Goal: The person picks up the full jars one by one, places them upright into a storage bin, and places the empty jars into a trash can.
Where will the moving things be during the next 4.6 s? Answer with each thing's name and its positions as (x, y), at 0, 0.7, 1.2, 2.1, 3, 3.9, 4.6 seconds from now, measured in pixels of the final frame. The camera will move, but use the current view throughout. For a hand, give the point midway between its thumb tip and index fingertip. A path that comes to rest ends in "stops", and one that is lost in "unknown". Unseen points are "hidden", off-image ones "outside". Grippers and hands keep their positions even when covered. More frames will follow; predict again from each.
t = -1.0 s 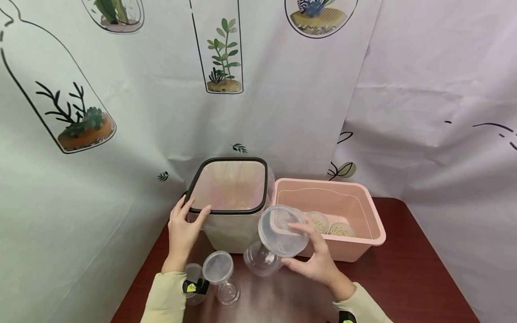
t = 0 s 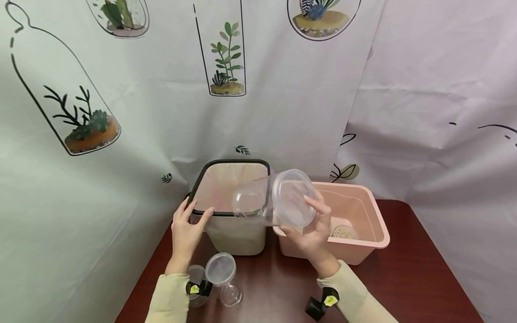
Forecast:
wide clear plastic jar with lid: (276, 199) (259, 187) (245, 193) (246, 209) stops
right hand: (291, 214) (257, 200) (240, 200) (239, 205) (228, 245) (219, 279) (218, 282)

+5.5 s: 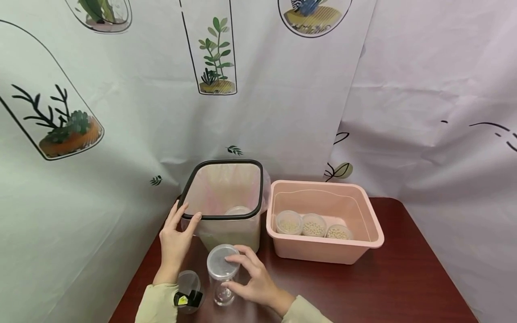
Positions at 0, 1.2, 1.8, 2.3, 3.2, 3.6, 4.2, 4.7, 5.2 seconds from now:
tall narrow clear plastic jar with lid: (223, 273) (240, 227) (257, 199) (251, 193) (244, 191) stops
right hand: (219, 276) (258, 234) (267, 212) (248, 203) (242, 196) (242, 195) (243, 198) (243, 200) (227, 217)

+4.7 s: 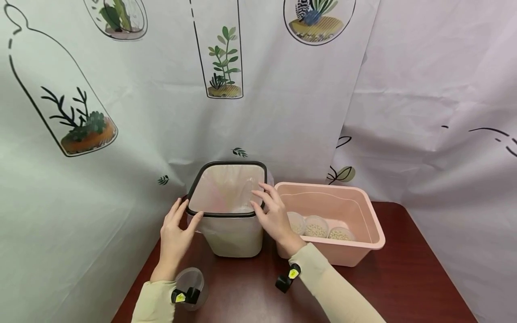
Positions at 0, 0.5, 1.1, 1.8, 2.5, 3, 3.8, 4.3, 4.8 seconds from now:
short clear plastic jar with lid: (190, 287) (190, 287) (190, 287) (191, 288) (190, 288) (192, 290) (200, 285) (206, 270) (206, 253)
left hand: (188, 210) (172, 216) (154, 226) (147, 234) (150, 233) (153, 232) (152, 234) (152, 234) (157, 227)
right hand: (248, 199) (232, 214) (200, 253) (186, 290) (180, 301) (183, 307) (192, 296) (201, 282) (203, 265)

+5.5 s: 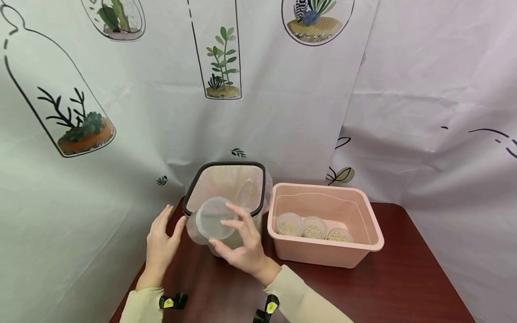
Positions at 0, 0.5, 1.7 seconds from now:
short clear plastic jar with lid: (212, 221) (232, 195) hidden
left hand: (171, 215) (181, 209) (189, 210)
right hand: (211, 233) (228, 205) (212, 202)

